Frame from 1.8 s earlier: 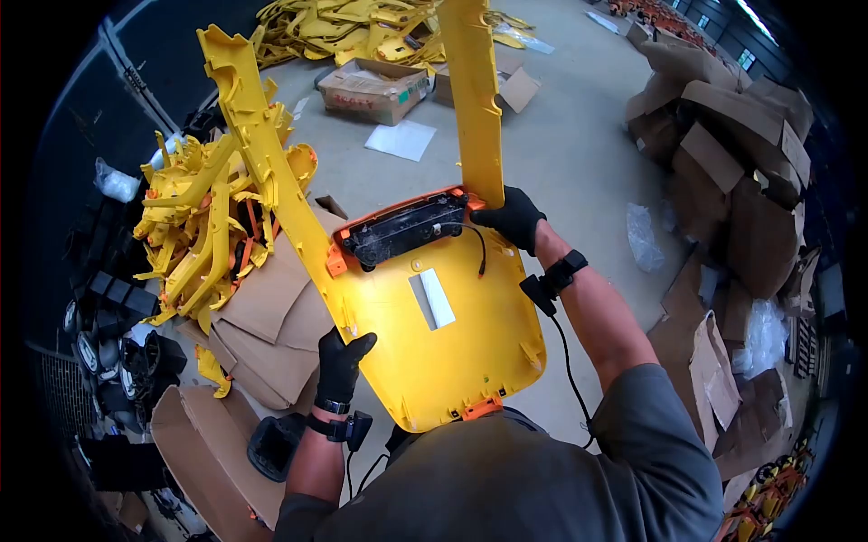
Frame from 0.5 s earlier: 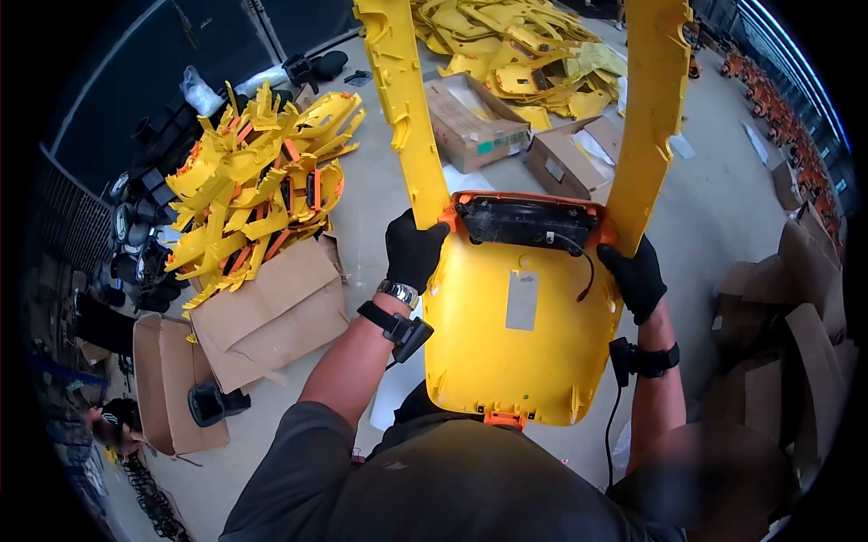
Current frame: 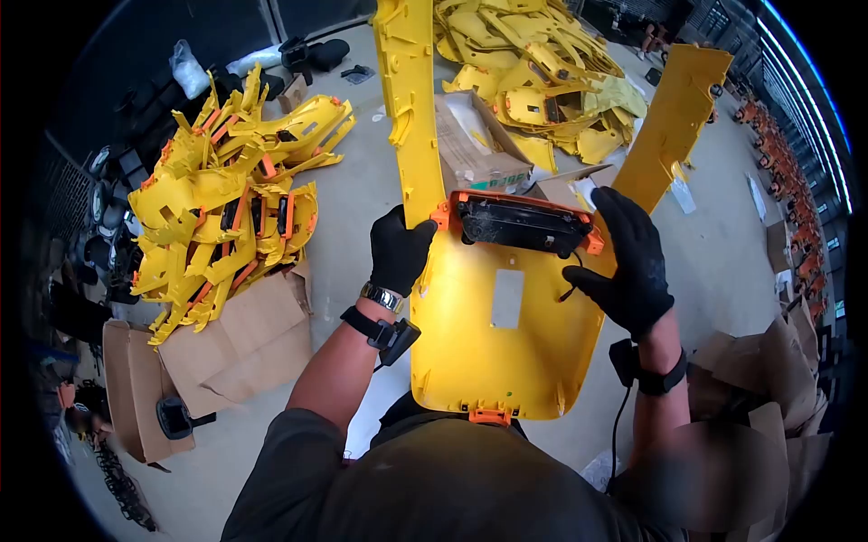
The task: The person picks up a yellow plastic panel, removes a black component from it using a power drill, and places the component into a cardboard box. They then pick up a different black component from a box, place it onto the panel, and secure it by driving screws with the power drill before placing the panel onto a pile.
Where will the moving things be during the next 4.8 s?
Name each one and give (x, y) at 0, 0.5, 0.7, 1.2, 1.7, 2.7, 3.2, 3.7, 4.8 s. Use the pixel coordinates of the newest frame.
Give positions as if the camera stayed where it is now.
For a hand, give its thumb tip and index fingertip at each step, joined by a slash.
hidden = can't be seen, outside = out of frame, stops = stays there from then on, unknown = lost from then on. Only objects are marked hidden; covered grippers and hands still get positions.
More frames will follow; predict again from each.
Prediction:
yellow plastic panel with black and orange lamp: (509, 282) (511, 146) (494, 101) (338, 135) (314, 93) (293, 66) (313, 50) (370, 37) (386, 34)
left hand: (435, 216)/(431, 207) (448, 99)/(444, 99) (412, 83)/(408, 82) (278, 140)/(271, 137) (268, 103)/(264, 103) (267, 69)/(266, 72) (303, 45)/(302, 48) (392, 24)/(393, 27) (400, 14)/(402, 17)
right hand: (583, 262)/(602, 188) (505, 112)/(485, 74) (508, 76)/(499, 34) (512, 130)/(509, 130) (457, 76)/(456, 81) (410, 8)/(409, 12) (415, 12)/(417, 15) outside (296, 47)/(296, 48)

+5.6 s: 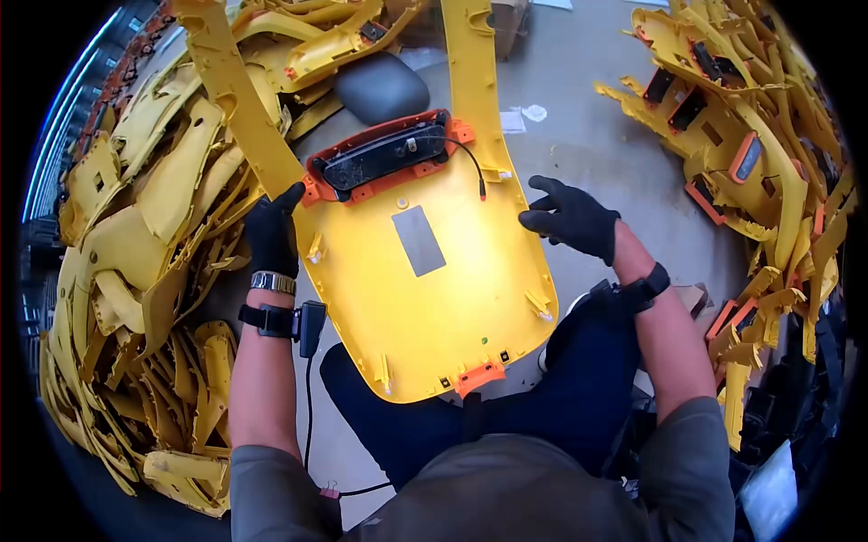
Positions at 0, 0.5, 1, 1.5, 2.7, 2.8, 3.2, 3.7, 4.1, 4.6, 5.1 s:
yellow plastic panel with black and orange lamp: (415, 230) (415, 288) (403, 327) (387, 343) (353, 349) (355, 358) (372, 349) (374, 349) (380, 346) (388, 338) (383, 345)
left hand: (297, 187)/(296, 186) (277, 346)/(250, 319) (412, 304)/(388, 224) (388, 298)/(376, 225) (313, 313)/(294, 259) (319, 315)/(297, 261) (339, 322)/(304, 264) (331, 322)/(300, 268) (233, 391)/(213, 395) (273, 385)/(282, 362) (307, 411)/(295, 379)
right hand: (529, 215)/(537, 191) (519, 327)/(520, 273) (517, 361)/(509, 316) (574, 385)/(577, 333) (589, 408)/(587, 409) (586, 408)/(584, 409) (575, 412)/(574, 412) (569, 416)/(568, 416) (576, 415)/(574, 415) (628, 440)/(626, 440) (464, 470)/(458, 465)

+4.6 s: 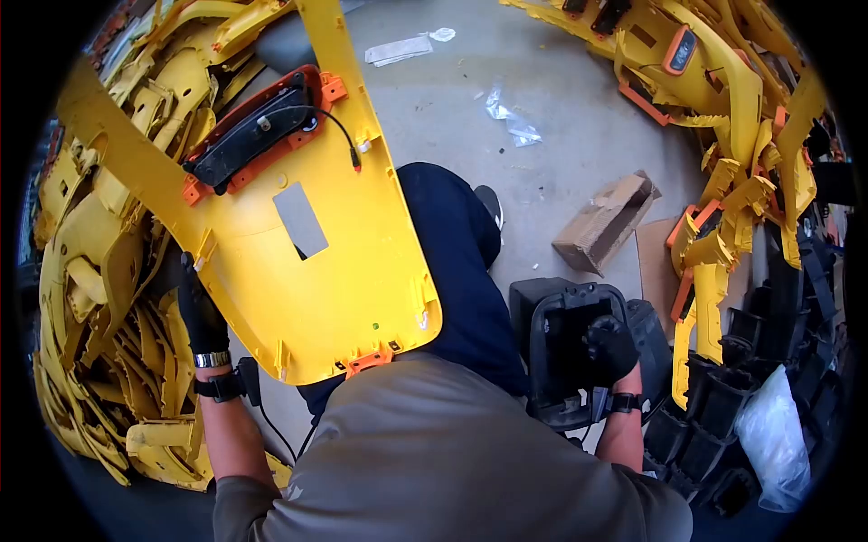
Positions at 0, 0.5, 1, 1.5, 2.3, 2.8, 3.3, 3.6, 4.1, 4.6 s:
yellow plastic panel with black and orange lamp: (294, 210) (287, 212) (250, 196) (185, 182) (182, 183) (198, 190) (244, 210) (230, 214) (230, 205) (230, 205)
black and red cordless drill: hidden hidden hidden (369, 219) (364, 205) (123, 177) (125, 316) (143, 274) (189, 242) (217, 231)
left hand: (193, 264)/(204, 246) (216, 281)/(210, 254) (189, 280)/(183, 257) (148, 265)/(149, 257) (142, 254)/(143, 246) (148, 273)/(143, 255) (181, 278)/(171, 259) (172, 284)/(146, 268) (277, 307)/(288, 294) (294, 304)/(301, 300)
right hand: (590, 334)/(589, 334) (355, 327)/(348, 321) (327, 203)/(313, 174) (427, 151)/(426, 149) (397, 220)/(407, 210) (287, 167)/(326, 106) (269, 314)/(255, 261) (284, 298)/(265, 248) (337, 303)/(331, 256) (351, 301)/(339, 258)

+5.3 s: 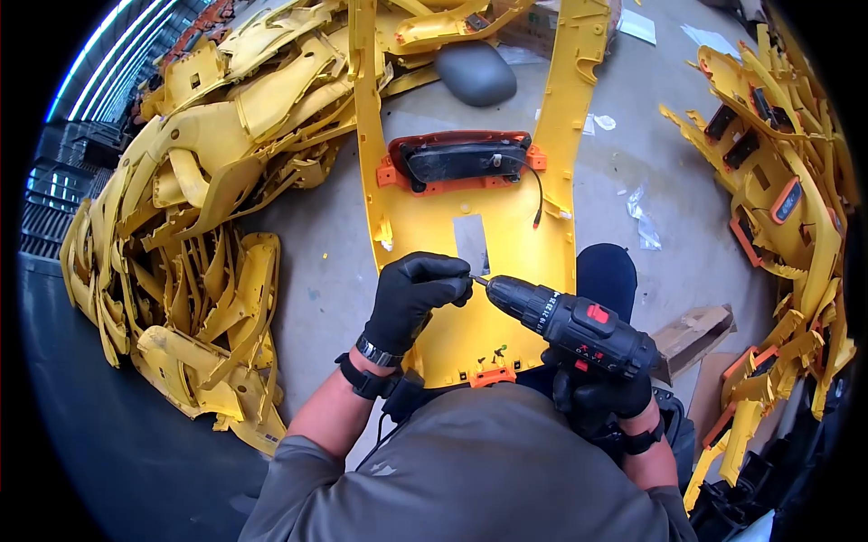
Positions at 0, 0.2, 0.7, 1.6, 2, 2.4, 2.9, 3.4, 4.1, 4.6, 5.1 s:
black and red cordless drill: (576, 329) (553, 325) (552, 338) (557, 330) (550, 328) (554, 333) (544, 321) (548, 311) (568, 345) (553, 316) (498, 264)
small black screw: (473, 278) (468, 278) (471, 279) (462, 280) (467, 286) (470, 295) (465, 289) (464, 284) (471, 309) (466, 275) (431, 216)
left hand: (457, 286)/(461, 270) (456, 292)/(456, 274) (460, 286)/(468, 277) (456, 294)/(457, 292) (456, 297)/(460, 289) (455, 302)/(460, 292) (453, 299)/(456, 290) (450, 292)/(452, 284) (454, 315)/(460, 308) (450, 297)/(454, 259) (395, 269)/(376, 239)
right hand: (580, 400)/(569, 328) (567, 396)/(559, 325) (555, 396)/(553, 332) (577, 399)/(566, 328) (571, 400)/(563, 326) (575, 397)/(565, 334) (572, 391)/(559, 331) (576, 390)/(554, 335) (605, 379)/(597, 336) (567, 376)/(561, 326) (535, 340)/(528, 283)

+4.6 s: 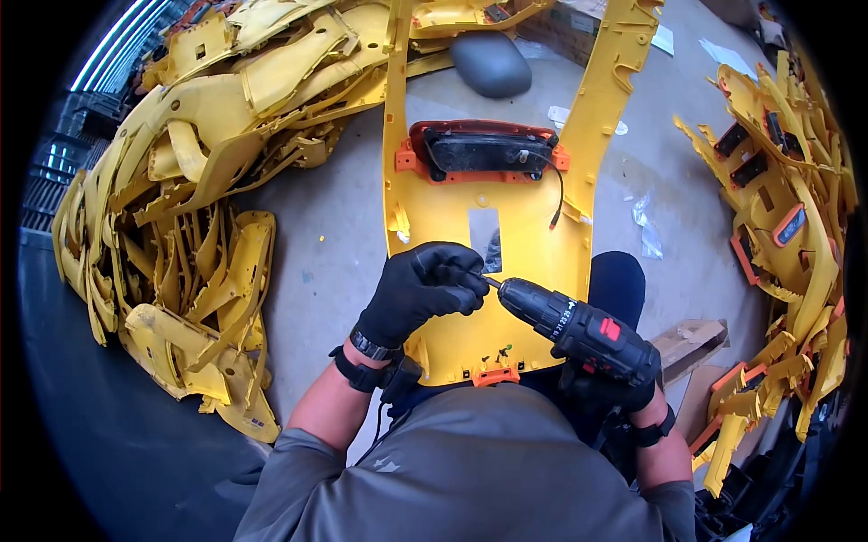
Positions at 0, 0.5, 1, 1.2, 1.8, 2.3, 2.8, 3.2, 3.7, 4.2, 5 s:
black and red cordless drill: (586, 335) (568, 289) (495, 231) (492, 228) (469, 237) (459, 235) (456, 231) (443, 233) (637, 271) (653, 321) (643, 321)
small black screw: (484, 278) (453, 213) (411, 162) (408, 161) hidden hidden hidden hidden hidden hidden hidden
left hand: (466, 299)/(472, 260) (411, 267)/(392, 233) (407, 207)/(400, 172) (406, 207)/(400, 172) (406, 214)/(388, 174) (406, 219)/(381, 176) (407, 219)/(381, 177) (401, 217)/(383, 178) (421, 261)/(406, 229) (494, 347)/(494, 339) (502, 345)/(506, 342)
right hand: (576, 386)/(575, 336) (552, 350)/(549, 292) (484, 299)/(482, 281) (482, 295)/(481, 281) (473, 293)/(469, 254) (478, 291)/(477, 244) (491, 272)/(489, 236) (498, 220)/(473, 186) (615, 336)/(610, 286) (632, 371)/(621, 327) (624, 373)/(612, 330)

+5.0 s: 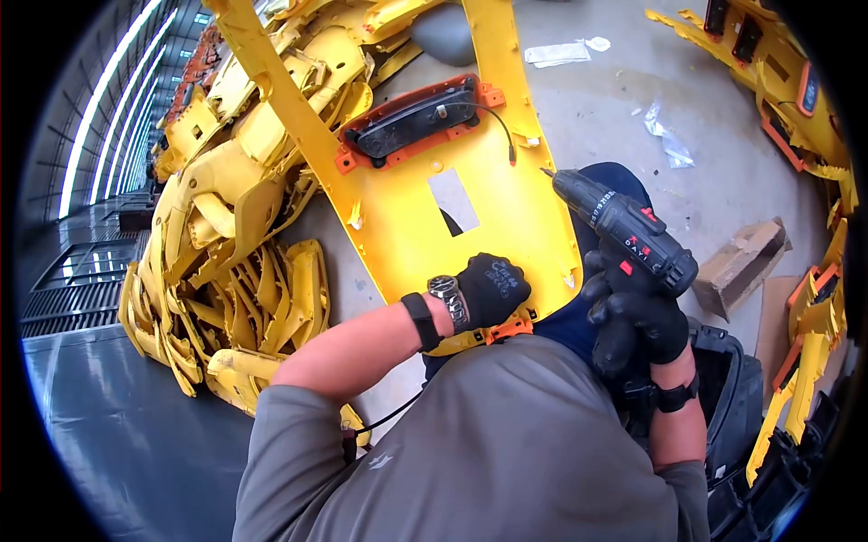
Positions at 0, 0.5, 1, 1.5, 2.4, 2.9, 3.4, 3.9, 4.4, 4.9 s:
black and red cordless drill: (629, 236) (572, 287) (557, 288) (553, 283) (520, 284) (527, 289) (514, 263) (468, 198) (456, 194) (449, 184)
small black screw: hidden (451, 220) (435, 216) (436, 213) (406, 199) (419, 212) (402, 188) (393, 161) (387, 161) (383, 162)
left hand: (503, 300)/(509, 296) (428, 209)/(450, 206) (409, 211)/(436, 204) (406, 211)/(437, 201) (390, 209)/(416, 189) (390, 214)/(424, 203) (386, 219)/(421, 209) (347, 239)/(319, 219) (374, 240)/(352, 206) (375, 252)/(349, 208)
right hand: (615, 305)/(598, 256) (572, 347)/(560, 307) (554, 348)/(540, 314) (554, 343)/(540, 312) (519, 327)/(509, 298) (527, 328)/(517, 296) (511, 304)/(483, 276) (469, 256)/(456, 215) (457, 247)/(449, 216) (468, 224)/(454, 209)

